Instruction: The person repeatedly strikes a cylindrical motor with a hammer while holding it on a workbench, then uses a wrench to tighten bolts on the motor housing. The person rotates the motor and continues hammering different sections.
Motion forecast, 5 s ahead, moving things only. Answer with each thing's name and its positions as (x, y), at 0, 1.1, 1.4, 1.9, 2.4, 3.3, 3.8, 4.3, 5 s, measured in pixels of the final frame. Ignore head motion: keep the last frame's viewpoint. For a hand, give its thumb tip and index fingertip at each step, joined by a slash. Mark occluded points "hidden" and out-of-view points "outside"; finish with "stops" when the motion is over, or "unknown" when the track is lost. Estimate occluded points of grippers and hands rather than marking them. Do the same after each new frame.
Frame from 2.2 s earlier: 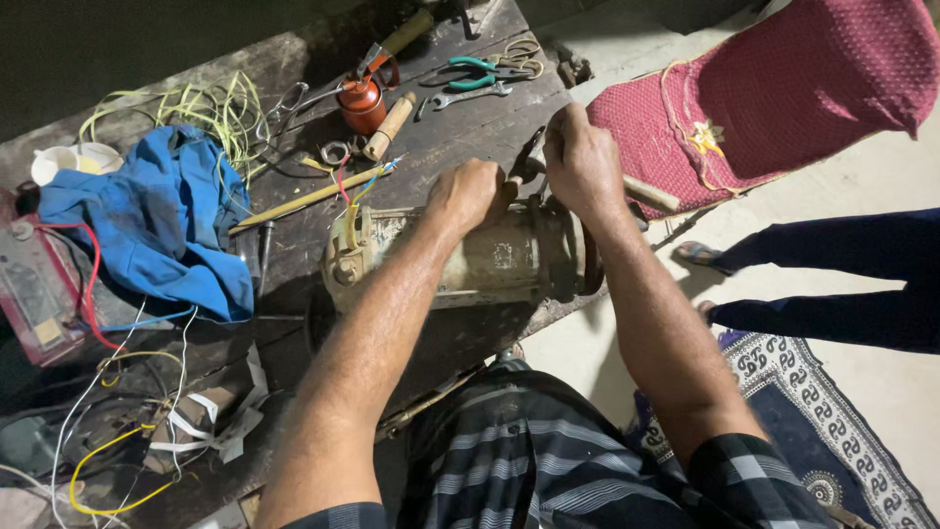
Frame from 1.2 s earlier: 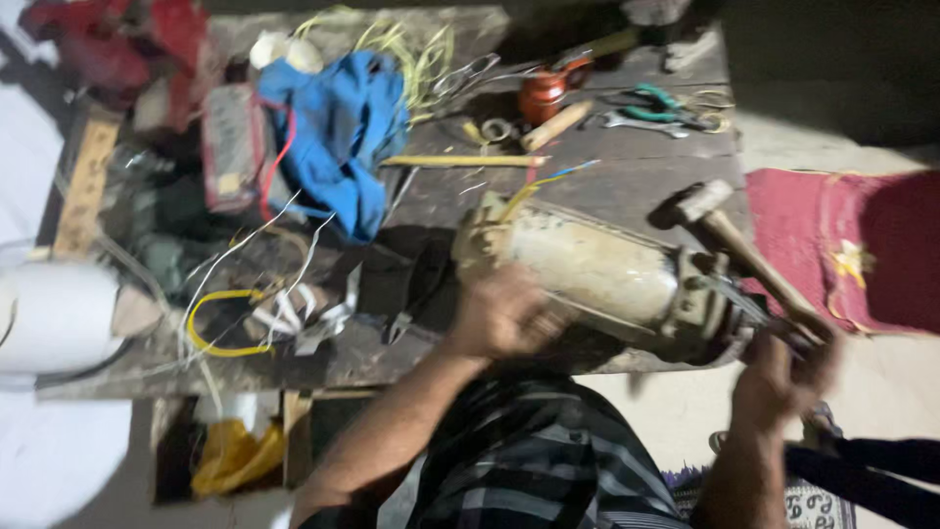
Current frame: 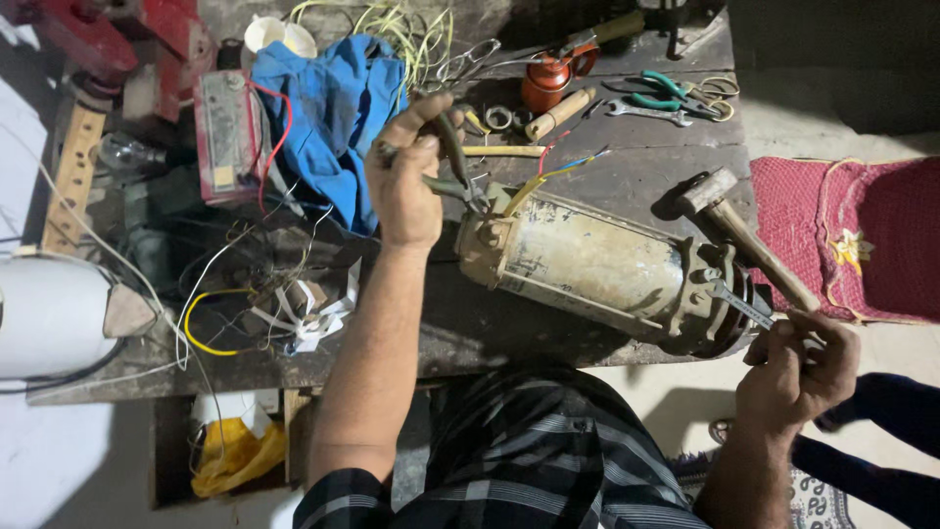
small steel wrench: (749, 309) (733, 239) (710, 227) (720, 229) (706, 264) (722, 225) (710, 238) (720, 249) (730, 267)
dark-handled pliers: (452, 169) (547, 131) (551, 132) (552, 131) (551, 119) (548, 126) (548, 130) stops
left hand: (430, 145)/(437, 108) (563, 160)/(568, 90) (560, 162)/(570, 97) (563, 161)/(575, 89) (562, 154)/(575, 84) (555, 163)/(569, 91) (551, 164)/(567, 96) (551, 175)/(571, 100) (549, 169)/(539, 118)
right hand: (790, 333)/(793, 329) (771, 232)/(783, 212) (745, 190)/(744, 185) (747, 195)/(754, 204) (705, 288)/(716, 287) (753, 203)/(763, 210) (721, 209)/(733, 221) (744, 235)/(750, 247) (738, 279)/(748, 283)

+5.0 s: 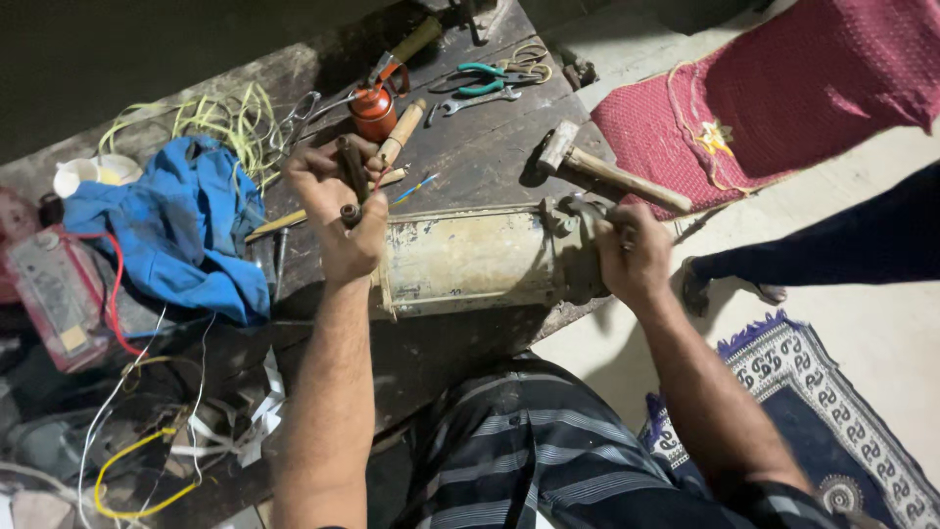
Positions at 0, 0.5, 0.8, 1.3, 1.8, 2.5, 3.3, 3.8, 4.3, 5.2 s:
small steel wrench: (592, 213) (624, 242) (595, 318) (523, 379) (498, 384) (507, 390) (566, 355) (579, 329) (571, 309) (558, 314)
dark-handled pliers: (355, 173) (300, 262) (344, 380) (341, 406) (362, 418) (388, 362) (397, 347) stops
left hand: (379, 201)/(340, 163) (298, 295)/(249, 227) (331, 378)/(302, 344) (357, 403)/(309, 377) (380, 439)/(362, 413) (400, 383)/(404, 382) (405, 375)/(383, 344) (403, 373)/(391, 357) stops
right hand: (602, 222)/(612, 221) (653, 248)/(657, 247) (628, 316)/(619, 315) (544, 373)/(544, 379) (513, 376)/(512, 381) (528, 375)/(529, 382) (590, 347)/(587, 356) (601, 324)/(597, 332) (579, 317)/(579, 312) (557, 329)/(568, 346)

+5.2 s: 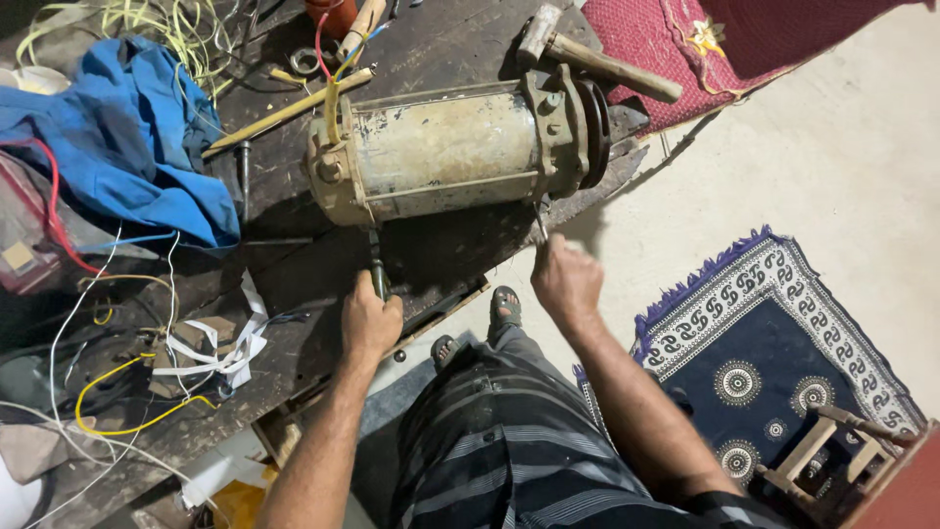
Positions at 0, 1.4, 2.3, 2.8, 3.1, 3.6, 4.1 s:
small steel wrench: (542, 226) (542, 223) (541, 229) (554, 245) (552, 254) (562, 250) (595, 206)
dark-handled pliers: (378, 270) (376, 272) (377, 274) (371, 268) (357, 283) (350, 260) (346, 256)
left hand: (390, 294)/(377, 286) (390, 295)/(374, 283) (390, 299)/(377, 295) (389, 303)/(388, 285) (358, 339)/(373, 296) (366, 320)/(369, 269) (363, 308)/(365, 284)
right hand: (542, 241)/(553, 259) (540, 227)/(546, 234) (541, 247)/(547, 246) (570, 265)/(568, 260) (573, 255)/(570, 249) (584, 253)/(581, 244) (625, 205)/(623, 197)

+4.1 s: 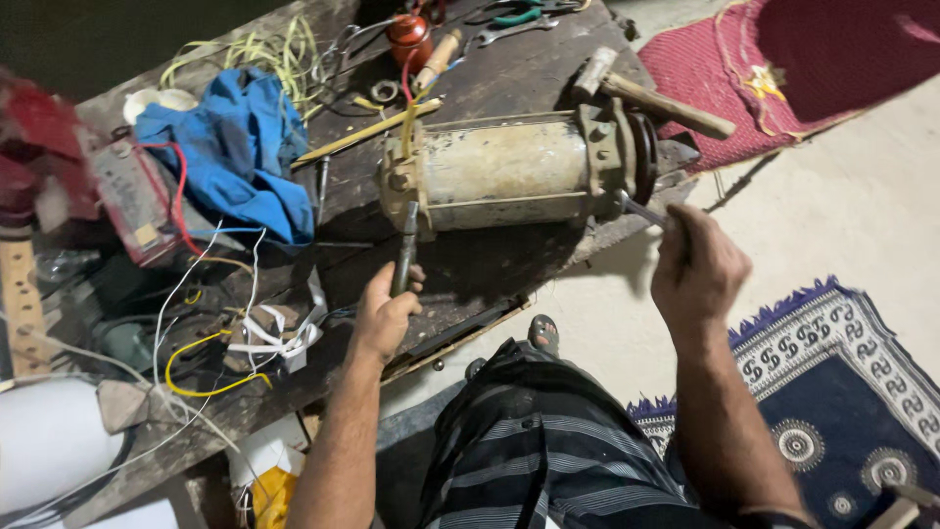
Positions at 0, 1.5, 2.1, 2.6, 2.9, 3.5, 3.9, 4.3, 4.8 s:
small steel wrench: (646, 215) (614, 225) (539, 211) (577, 219) (627, 226) (625, 208) (629, 210) (632, 212) (636, 215)
left hand: (416, 301)/(420, 280) (403, 301)/(414, 272) (409, 314)/(412, 281) (418, 310)/(421, 277) (420, 307)/(423, 272) (412, 304)/(415, 282) (413, 302)/(415, 279) (414, 303)/(415, 279) (407, 306)/(402, 292)
right hand: (676, 215)/(674, 207) (623, 235)/(631, 234) (558, 232)/(557, 217) (596, 243)/(596, 229) (648, 252)/(645, 238) (651, 193)/(646, 194) (622, 121)/(627, 120) (616, 122)/(618, 116) (645, 247)/(641, 245)

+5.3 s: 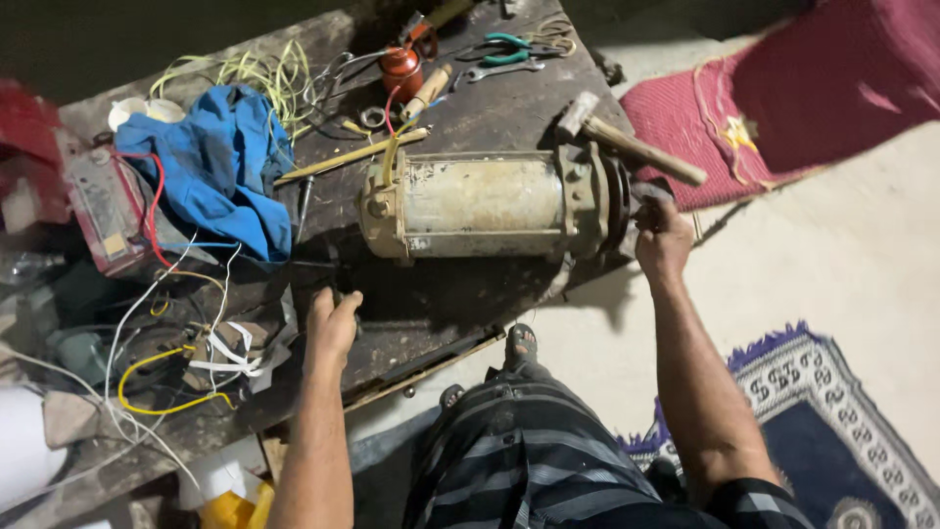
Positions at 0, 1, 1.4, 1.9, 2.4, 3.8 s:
cylindrical motor: (492, 203) (492, 177) (480, 167) (484, 165) (467, 244) (477, 240)
small steel wrench: (640, 216) (608, 191) (595, 181) (595, 181) (595, 181) hidden
left hand: (355, 298)/(349, 304) (355, 206)/(358, 192) (346, 134)/(356, 127) (356, 142)/(362, 129) (332, 262)/(338, 241) (332, 303)/(319, 292)
right hand: (651, 217)/(646, 198) (620, 146)/(593, 146) (593, 129)/(575, 120) (607, 155)/(601, 123) (602, 201)/(585, 191) (599, 206)/(607, 201)

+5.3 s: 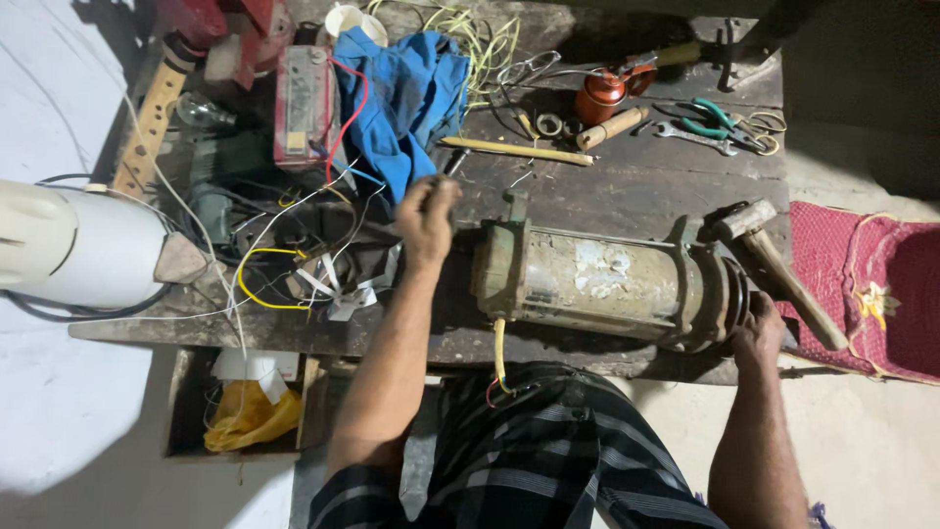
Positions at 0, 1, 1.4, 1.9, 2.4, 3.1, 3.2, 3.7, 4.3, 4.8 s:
small steel wrench: hidden (792, 268) (758, 262) (707, 232) (703, 228) (721, 271) (735, 261) (770, 264) (713, 227) (721, 267)
dark-handled pliers: (448, 220) (547, 237) (561, 228) (561, 234) (566, 232) (561, 227) (566, 221) (566, 227) stops
left hand: (452, 181)/(456, 183) (565, 251)/(578, 212) (567, 247)/(564, 199) (563, 244)/(565, 196) (571, 244)/(570, 197) (569, 231)/(569, 184) (571, 232)/(571, 185) stops
right hand: (731, 309)/(740, 295) (810, 296)/(809, 293) (791, 271)/(800, 265) (737, 193)/(739, 181) (711, 179)/(709, 177) (731, 293)/(737, 300) (742, 279)/(749, 275) (782, 271)/(790, 266) (731, 182)/(726, 176) (732, 290)/(736, 285)

